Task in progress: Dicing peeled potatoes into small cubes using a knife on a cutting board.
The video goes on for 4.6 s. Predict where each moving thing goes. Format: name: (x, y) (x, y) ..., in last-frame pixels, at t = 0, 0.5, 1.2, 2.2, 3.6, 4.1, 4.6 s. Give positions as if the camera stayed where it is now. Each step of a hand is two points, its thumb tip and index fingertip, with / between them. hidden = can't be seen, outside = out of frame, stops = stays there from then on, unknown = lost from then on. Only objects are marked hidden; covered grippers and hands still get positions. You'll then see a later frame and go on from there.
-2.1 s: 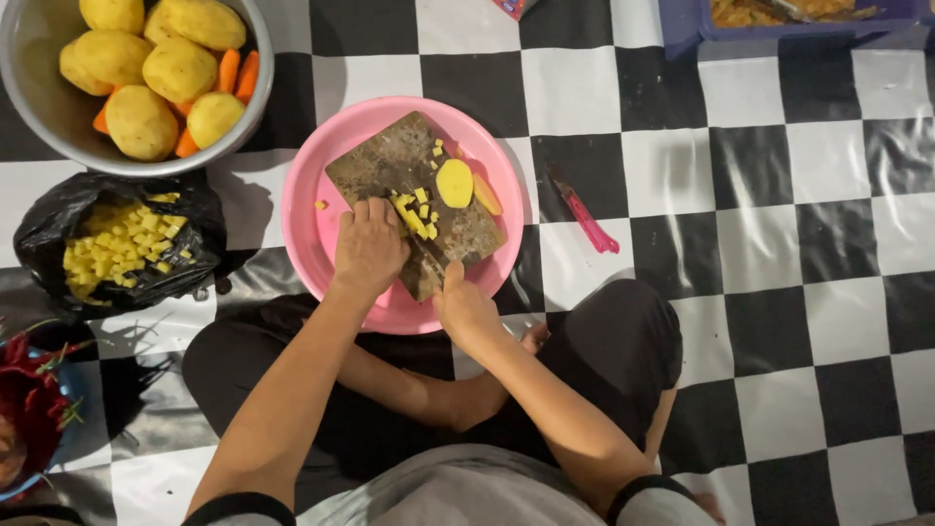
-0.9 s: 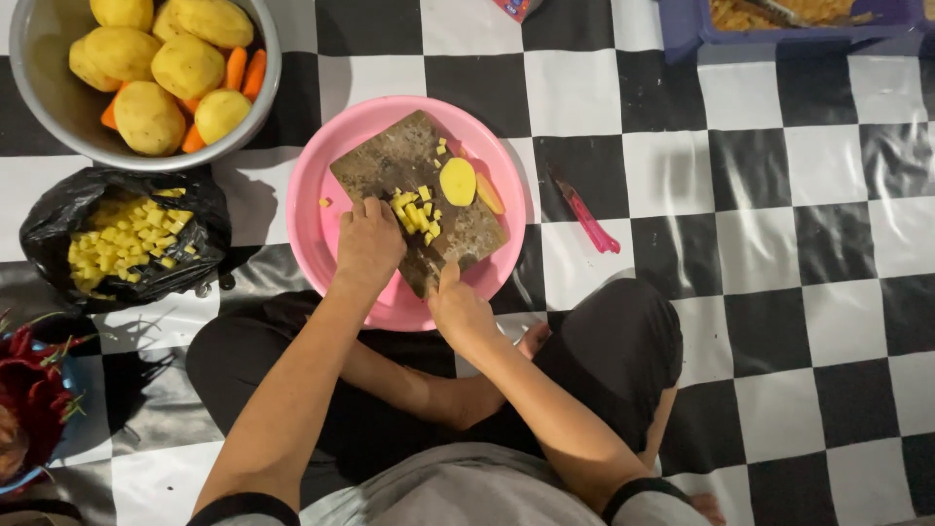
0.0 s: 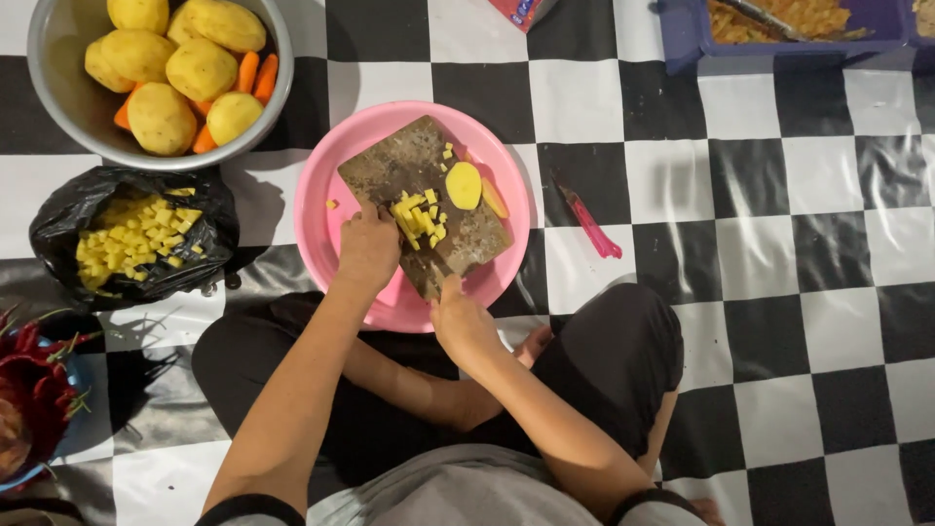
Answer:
kitchen knife with dark handle: (424, 263) (434, 273) (418, 260) (440, 255) (530, 226) (517, 228) (426, 263)
round peeled potato slice: (463, 186) (463, 186) (463, 186) (463, 186) (463, 186) (474, 184) (311, 192)
peeled potato end slice: (494, 197) (494, 197) (494, 197) (494, 197) (478, 136) (480, 180) (322, 200)
pile of diced potato cubes: (419, 216) (419, 216) (419, 216) (401, 210) (406, 220) stops
left hand: (393, 233)/(379, 209) (397, 242)/(379, 210) (385, 227)/(379, 221) (409, 241)/(405, 222) (473, 129)/(468, 127) (466, 188)/(463, 171) (326, 196)/(309, 198)
right hand: (435, 303)/(450, 299) (460, 325)/(474, 320) (432, 296)/(447, 295) (448, 307)/(467, 307) (524, 275)/(529, 282) (513, 272)/(519, 280) (433, 295)/(451, 288)

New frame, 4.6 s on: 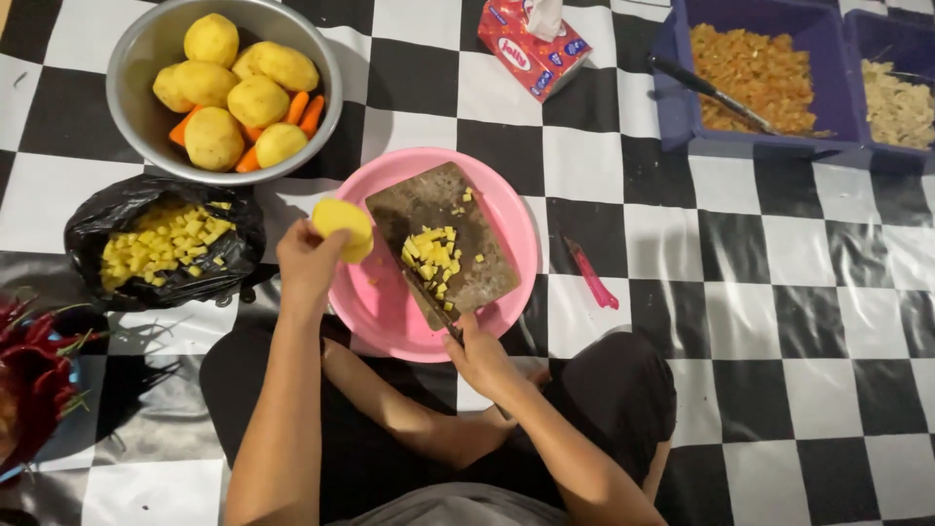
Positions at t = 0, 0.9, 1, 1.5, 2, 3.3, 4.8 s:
kitchen knife with dark handle: (435, 305) (467, 290) (459, 290) (461, 293) (463, 293) (453, 315) (467, 303)
round peeled potato slice: (342, 228) (396, 250) (405, 247) (422, 244) (425, 240) (410, 259) (425, 255)
peeled potato end slice: (348, 237) (401, 259) (407, 254) (421, 255) (411, 254) (410, 262) (408, 277)
pile of diced potato cubes: (431, 253) (452, 240) (462, 246) stops
left hand: (347, 235)/(330, 235) (403, 262)/(385, 255) (412, 262)/(391, 250) (439, 291)/(418, 251) (417, 282)/(396, 226) (414, 291)/(393, 234) (400, 260)/(396, 260)
right hand: (441, 337)/(456, 332) (484, 335)/(499, 341) (475, 338)/(490, 340) (472, 327)/(482, 333) (468, 330)/(482, 331) (472, 362)/(485, 358) (477, 347)/(490, 347)

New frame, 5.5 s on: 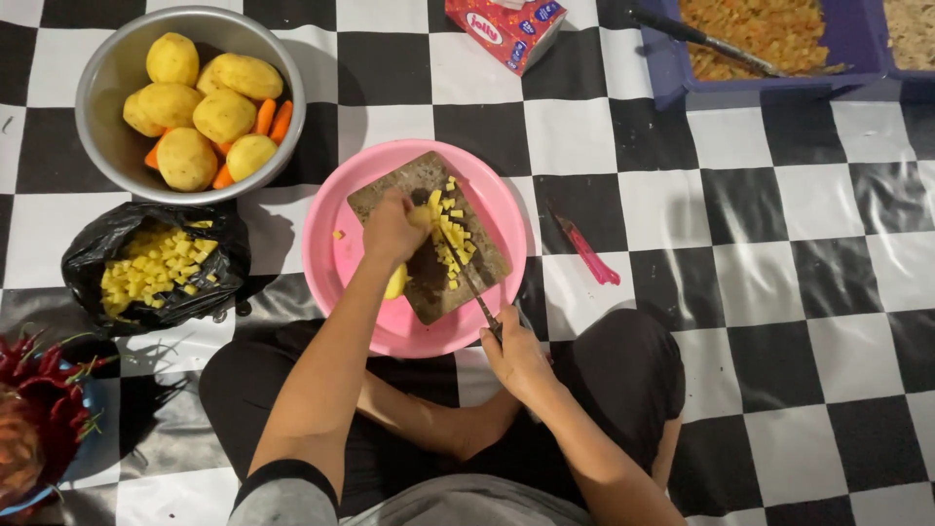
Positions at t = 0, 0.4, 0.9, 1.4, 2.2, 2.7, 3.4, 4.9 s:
kitchen knife with dark handle: (470, 283) (459, 293) (449, 298) (461, 292) (455, 297) (453, 299) stops
round peeled potato slice: (419, 218) (374, 276) (378, 283) (394, 258) (415, 260) stops
left hand: (428, 229)/(408, 211) (372, 273)/(358, 258) (378, 289)/(363, 269) (394, 249)/(371, 241) (420, 289)/(385, 226) (423, 295)/(405, 241) stops
right hand: (483, 328)/(496, 328) (472, 337)/(487, 332) (468, 342)/(484, 337) (478, 334)/(489, 338) (464, 340)/(477, 343) (459, 341)/(472, 346) stops

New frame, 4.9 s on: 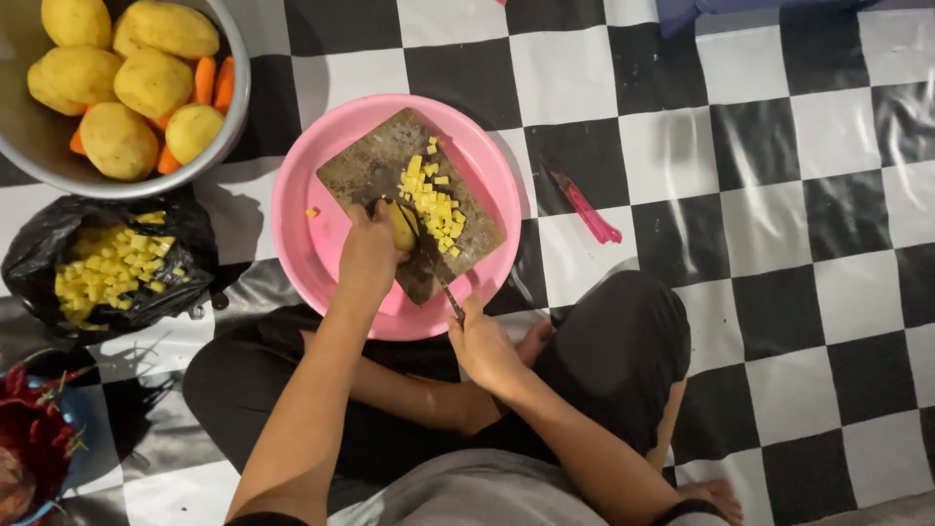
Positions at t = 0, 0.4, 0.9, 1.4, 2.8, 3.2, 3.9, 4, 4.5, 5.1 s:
kitchen knife with dark handle: (437, 272) (433, 271) (430, 266) (431, 272) (424, 276) (414, 269) (416, 280) (415, 278) (417, 277) (406, 281)
round peeled potato slice: (399, 226) (404, 228) (400, 224) (407, 225) (408, 225) (409, 223) (406, 222) (405, 218) (401, 206) (399, 213)
left hand: (405, 264)/(379, 208) (387, 208)/(385, 222) (410, 264)/(380, 208) (408, 263)/(378, 205) (400, 257)/(376, 209) (388, 250)/(374, 212) (395, 251)/(373, 207) (396, 252)/(372, 207) (382, 247)/(368, 206) (381, 235)/(371, 206)
right hand: (451, 317)/(463, 318) (448, 315)/(461, 317) (441, 296)/(453, 298) (446, 313)/(458, 316) (440, 318)/(452, 318) (430, 298)/(442, 295) (434, 319)/(445, 318) (431, 319)/(444, 317) (437, 318)/(449, 316) (425, 321)/(437, 317)

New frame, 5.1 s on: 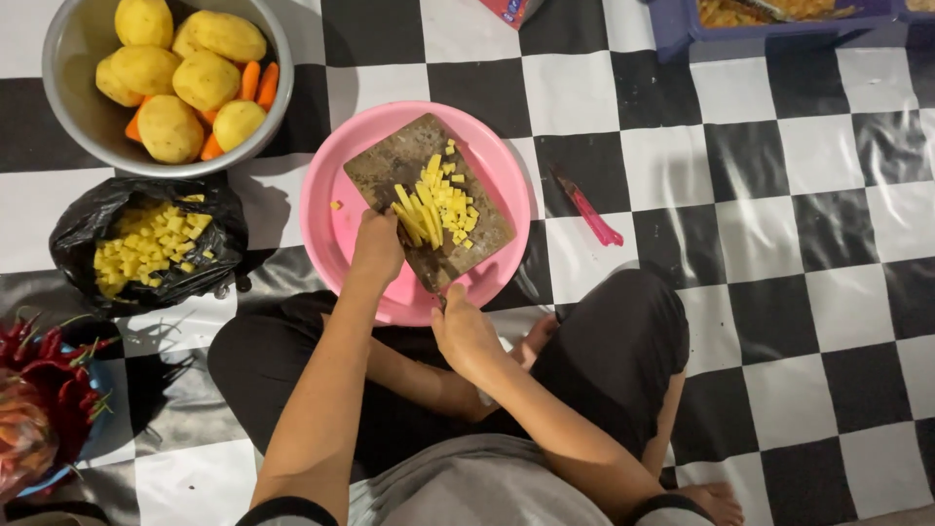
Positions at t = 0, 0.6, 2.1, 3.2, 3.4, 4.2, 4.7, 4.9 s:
kitchen knife with dark handle: (422, 272) (427, 276) (460, 264) (468, 265) stops
round peeled potato slice: (415, 218) (414, 216) (404, 210) (414, 212) (408, 208) (416, 197) (426, 193) (426, 191)
left hand: (397, 237)/(389, 211) (393, 233)/(386, 210) (425, 222)/(378, 206) (431, 223)/(378, 191) (418, 230)/(388, 185) (424, 211)/(409, 190) (416, 189)/(407, 181) (419, 197)/(410, 195)
right hand: (438, 309)/(449, 308) (440, 319)/(453, 317) (475, 314)/(486, 311) (484, 313)/(491, 313) (484, 313)/(490, 311) (484, 305)/(493, 306) stops

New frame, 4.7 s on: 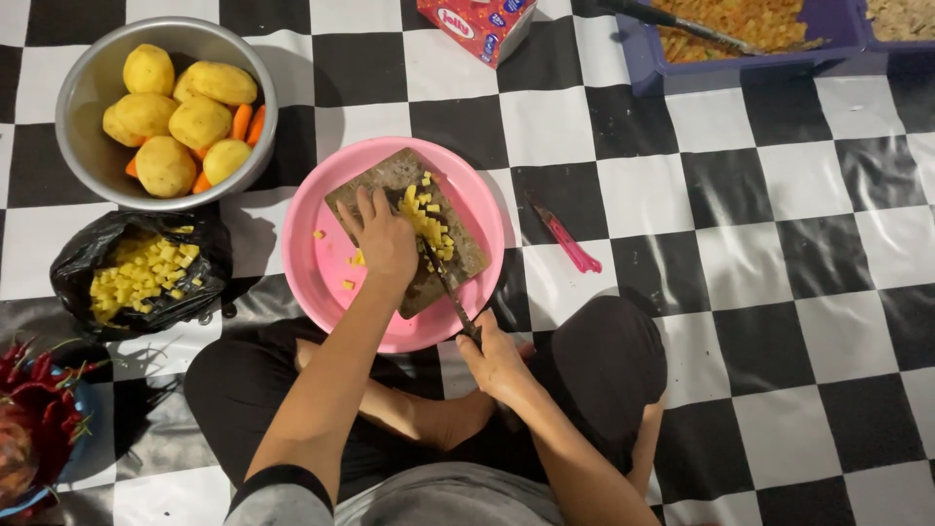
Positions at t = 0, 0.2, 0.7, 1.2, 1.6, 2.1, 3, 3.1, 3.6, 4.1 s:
kitchen knife with dark handle: (446, 286) (448, 287) (449, 288) (447, 292) (443, 297) (431, 280) (427, 277) (422, 271) (424, 282) (431, 299)
round peeled potato slice: (411, 225) (412, 224) (387, 244) (390, 243) (397, 250) (400, 251) (400, 256) stops
left hand: (401, 222)/(393, 214) (405, 229)/(397, 227) (377, 254)/(377, 252) (403, 269)/(362, 231) (394, 271)/(375, 238) stops
right hand: (461, 337)/(472, 335) (465, 335)/(477, 337) (465, 337)/(475, 339) (463, 339)/(475, 340) (455, 344)/(470, 345) (438, 318)/(454, 316) (440, 320)/(456, 316) (437, 313)/(453, 307) (438, 323)/(453, 322) (444, 337)/(460, 336)

